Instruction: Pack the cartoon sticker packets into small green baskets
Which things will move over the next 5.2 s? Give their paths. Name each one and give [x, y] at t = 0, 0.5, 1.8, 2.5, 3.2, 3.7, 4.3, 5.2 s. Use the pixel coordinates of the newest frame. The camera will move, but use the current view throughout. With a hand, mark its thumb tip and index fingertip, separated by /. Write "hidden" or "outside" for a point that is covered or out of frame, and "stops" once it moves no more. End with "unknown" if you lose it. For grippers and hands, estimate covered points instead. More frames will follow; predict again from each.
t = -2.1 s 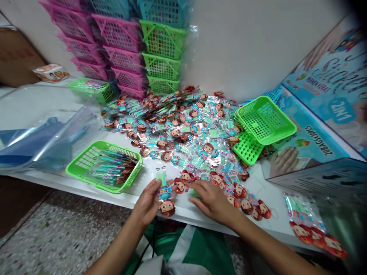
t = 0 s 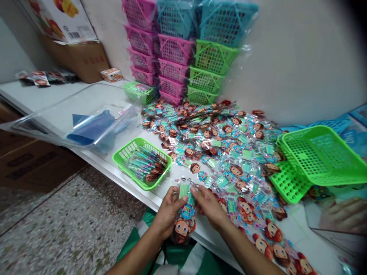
bunch of cartoon sticker packets: [185, 212] [186, 213] [182, 208] [180, 202] [175, 214] [177, 210] [177, 205] [177, 206]
left hand: [186, 196]/[182, 192] [187, 197]/[187, 189] [178, 188]/[182, 185] [178, 184]/[181, 181] [174, 204]/[175, 196] [177, 192]/[179, 192] [178, 189]/[178, 187] [178, 192]/[178, 191]
right hand: [195, 190]/[192, 190] [189, 189]/[192, 185] [191, 202]/[179, 194] [191, 188]/[185, 181] [196, 178]/[189, 171] [185, 216]/[176, 214] [185, 155]/[185, 156] [173, 140]/[173, 143]

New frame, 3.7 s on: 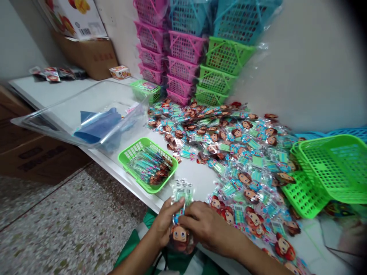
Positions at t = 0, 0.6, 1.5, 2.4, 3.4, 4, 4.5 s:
bunch of cartoon sticker packets: [182, 218] [182, 211] [182, 213] [190, 211] [189, 221] [191, 211] [186, 223]
left hand: [183, 198]/[185, 198] [183, 195]/[184, 192] [184, 197]/[183, 195] [189, 196]/[190, 187] [183, 200]/[190, 195] [190, 201]/[191, 189] [187, 208]/[188, 203]
right hand: [191, 225]/[181, 222] [192, 158]/[191, 159] [179, 141]/[178, 144] [223, 201]/[220, 189] [193, 164]/[199, 161] [197, 203]/[203, 187] [185, 160]/[192, 156]

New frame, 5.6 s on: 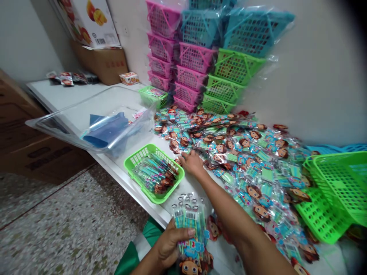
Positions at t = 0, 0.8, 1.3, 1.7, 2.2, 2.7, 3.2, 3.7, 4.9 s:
bunch of cartoon sticker packets: [192, 238] [192, 242] [196, 233] [193, 240] [189, 235] [194, 236] [193, 235] [197, 245] [195, 233]
cartoon sticker packet: hidden hidden hidden hidden [177, 152] [177, 152] [184, 161] [194, 173] hidden
left hand: [194, 232]/[195, 211] [193, 228]/[196, 217] [193, 215]/[201, 211] [193, 228]/[199, 213] [189, 223]/[194, 210] [193, 225]/[199, 214] [195, 228]/[199, 212] [199, 230]/[203, 219] [192, 210]/[198, 205]
right hand: [180, 157]/[184, 156] [197, 170]/[202, 168] [214, 213]/[209, 209] [196, 168]/[200, 170] [200, 177]/[203, 172] [206, 186]/[203, 188] [188, 162]/[184, 160] [205, 173]/[204, 172] [204, 222]/[198, 208]

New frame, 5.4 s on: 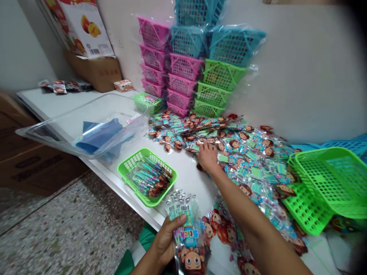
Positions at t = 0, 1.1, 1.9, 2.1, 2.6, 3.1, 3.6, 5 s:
bunch of cartoon sticker packets: [188, 234] [189, 245] [188, 237] [187, 237] [187, 237] [188, 237] [188, 234] [187, 245]
cartoon sticker packet: hidden hidden hidden [204, 167] [206, 182] [198, 182] hidden hidden
left hand: [186, 216]/[190, 208] [185, 228]/[190, 211] [182, 220]/[191, 212] [182, 224]/[189, 209] [179, 218]/[190, 209] [178, 220]/[189, 211] [180, 215]/[188, 208] [182, 228]/[191, 219]
right hand: [198, 154]/[199, 147] [191, 174]/[195, 169] [199, 175]/[202, 176] [202, 159]/[205, 152] [213, 191]/[211, 188] [200, 190]/[200, 186] [201, 205]/[194, 202] [201, 218]/[196, 222]

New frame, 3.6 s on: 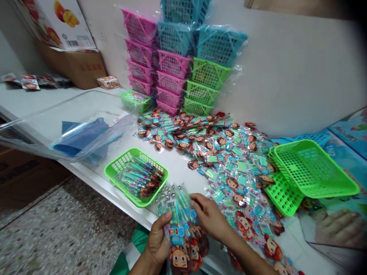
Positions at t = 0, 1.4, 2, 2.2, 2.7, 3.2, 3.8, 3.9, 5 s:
bunch of cartoon sticker packets: [181, 230] [180, 240] [175, 258] [176, 257] [182, 261] [185, 253] [185, 238] [183, 241] [182, 251]
left hand: [173, 212]/[180, 205] [175, 225]/[183, 216] [170, 239]/[179, 234] [172, 234]/[180, 235] [182, 234]/[190, 224] [177, 232]/[189, 223] [180, 225]/[191, 216] [178, 229]/[190, 219] [177, 225]/[187, 223]
right hand: [192, 201]/[187, 199] [193, 213]/[188, 218] [225, 203]/[213, 191] [222, 188]/[215, 185] [192, 272]/[181, 266] [207, 216]/[202, 208] [196, 204]/[191, 204] [197, 206]/[191, 200] [206, 173]/[203, 172]

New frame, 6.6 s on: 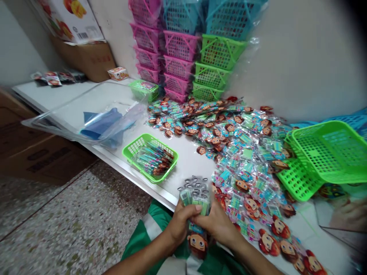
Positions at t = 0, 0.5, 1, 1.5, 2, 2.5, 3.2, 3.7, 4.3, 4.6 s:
small green basket with packets: [150, 157] [150, 157] [171, 173] [184, 180] [186, 180] [184, 179] [185, 179] [184, 177] stops
bunch of cartoon sticker packets: [196, 216] [205, 184] [221, 177] [232, 174] [232, 175] [207, 162] [175, 173] stops
left hand: [198, 206]/[199, 194] [147, 185]/[151, 170] [165, 189]/[166, 188] [187, 195]/[188, 186] [184, 175]/[189, 174] [175, 165]/[175, 153] [162, 166]/[165, 158] [173, 189]/[160, 157] [168, 187]/[160, 158] [166, 182]/[159, 158]
right hand: [193, 215]/[195, 193] [200, 180]/[196, 175] [216, 176]/[217, 180] [225, 171]/[218, 162] [225, 174]/[219, 165] [204, 175]/[203, 150] [188, 174]/[182, 157] [184, 171]/[179, 159] [172, 183]/[176, 163] [172, 190]/[176, 165]

